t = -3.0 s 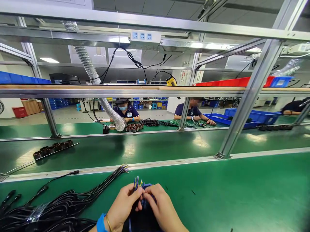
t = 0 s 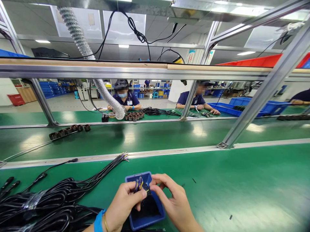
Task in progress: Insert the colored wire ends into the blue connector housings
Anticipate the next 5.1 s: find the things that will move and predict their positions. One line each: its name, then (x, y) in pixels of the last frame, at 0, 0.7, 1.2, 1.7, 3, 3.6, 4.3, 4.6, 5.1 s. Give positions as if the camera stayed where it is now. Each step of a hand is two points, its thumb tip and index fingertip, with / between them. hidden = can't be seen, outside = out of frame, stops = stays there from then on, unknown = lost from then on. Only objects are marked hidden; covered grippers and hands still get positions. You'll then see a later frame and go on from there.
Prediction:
black cable bundle with colored wire ends: (48, 221) (62, 213) (60, 215) (60, 216) (51, 222) stops
left hand: (150, 189)/(146, 197) (151, 193)/(146, 198) (149, 195)/(141, 192) (150, 196)/(142, 194) (146, 186)/(143, 189) (148, 189)/(144, 192) stops
right hand: (153, 184)/(151, 178) (151, 183)/(146, 181) (147, 189)/(145, 193) (148, 194)/(145, 195) (151, 181)/(148, 188) (152, 182)/(151, 191) (152, 182)/(152, 191) (152, 183)/(152, 192) (151, 182)/(149, 177)

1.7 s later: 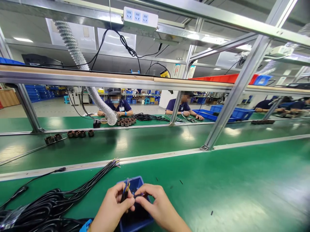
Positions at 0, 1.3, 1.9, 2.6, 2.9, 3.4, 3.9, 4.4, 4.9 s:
black cable bundle with colored wire ends: (46, 228) outside outside outside outside outside outside (39, 231) (40, 230)
left hand: (140, 198)/(132, 198) (136, 189)/(133, 193) (138, 192)/(135, 197) (137, 191)/(134, 196) (138, 193)/(134, 197) (139, 191)/(135, 196) (140, 195)/(135, 201) (137, 195)/(132, 194) (135, 190)/(133, 190)
right hand: (138, 197)/(136, 199) (141, 184)/(138, 192) (142, 185)/(141, 194) (142, 185)/(142, 194) (142, 186)/(142, 196) (142, 185)/(140, 181) (139, 189)/(137, 187) (136, 193)/(135, 199) (137, 203)/(136, 206)

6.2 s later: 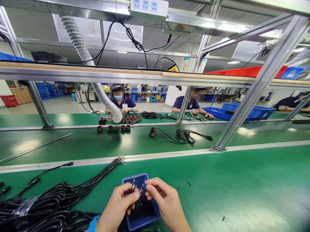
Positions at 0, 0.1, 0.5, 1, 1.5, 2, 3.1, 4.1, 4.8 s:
left hand: (142, 192)/(140, 196) (141, 193)/(139, 196) (143, 194)/(140, 199) (143, 192)/(140, 196) (143, 190)/(140, 195) (141, 186)/(139, 194) (145, 193)/(139, 200) (144, 191)/(139, 197) (145, 201)/(135, 198)
right hand: (146, 187)/(144, 186) (147, 186)/(144, 185) (147, 186)/(143, 186) (147, 184)/(144, 185) (146, 186)/(142, 188) (144, 192)/(138, 182) (146, 185)/(144, 182) (143, 187)/(139, 187) (140, 201)/(138, 200)

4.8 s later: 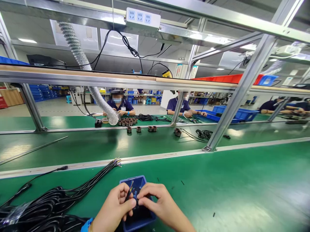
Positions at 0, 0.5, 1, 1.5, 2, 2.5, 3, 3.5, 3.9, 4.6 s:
black cable bundle with colored wire ends: (41, 227) (36, 230) outside (37, 231) outside stops
left hand: (141, 200)/(131, 199) (135, 185)/(132, 189) (137, 192)/(134, 194) (137, 193)/(134, 199) (137, 194)/(134, 199) (137, 194)/(137, 198) (136, 190)/(136, 195) (136, 193)/(134, 198) (138, 192)/(136, 198) (138, 193)/(134, 202)
right hand: (136, 201)/(134, 200) (130, 209)/(129, 202) (134, 196)/(132, 201) (143, 190)/(141, 194) (142, 188)/(141, 193) (141, 185)/(142, 192) (138, 188)/(138, 193) (142, 189)/(140, 191) (141, 191)/(134, 192) (145, 190)/(136, 189)

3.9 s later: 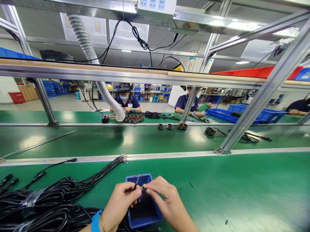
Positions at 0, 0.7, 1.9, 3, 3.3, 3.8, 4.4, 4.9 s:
black cable bundle with colored wire ends: (44, 220) (44, 220) (47, 218) (47, 217) (45, 217) (47, 217) stops
left hand: (144, 190)/(142, 195) (145, 192)/(140, 200) (143, 187)/(136, 191) (143, 188)/(139, 193) (143, 188)/(139, 193) (144, 188)/(139, 193) (144, 189)/(140, 196) (145, 193)/(141, 197)
right hand: (148, 189)/(141, 190) (152, 189)/(143, 187) (146, 212)/(147, 224) (147, 185)/(142, 188) (147, 185)/(142, 189) (147, 188)/(140, 187) (148, 188)/(142, 190) (149, 184)/(146, 176)

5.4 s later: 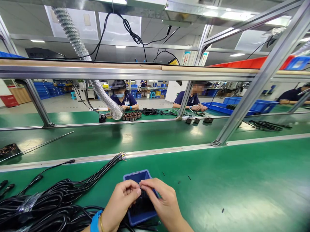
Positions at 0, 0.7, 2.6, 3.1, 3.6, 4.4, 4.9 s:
black cable bundle with colored wire ends: (44, 221) outside hidden (85, 159) (141, 126) (153, 127) (153, 127)
black cable bundle with colored wire ends: (31, 202) (31, 202) (31, 202) (31, 202) (31, 202) (14, 212) (3, 225)
small blue plastic bin: (142, 198) (142, 198) (142, 198) (142, 198) (140, 192) (138, 184) (140, 188)
left hand: (145, 188)/(141, 192) (141, 193)/(135, 190) unknown
right hand: (144, 186)/(139, 185) (140, 195)/(138, 194) outside (113, 129)/(110, 126) (159, 126)/(160, 124) (139, 192)/(139, 187) unknown

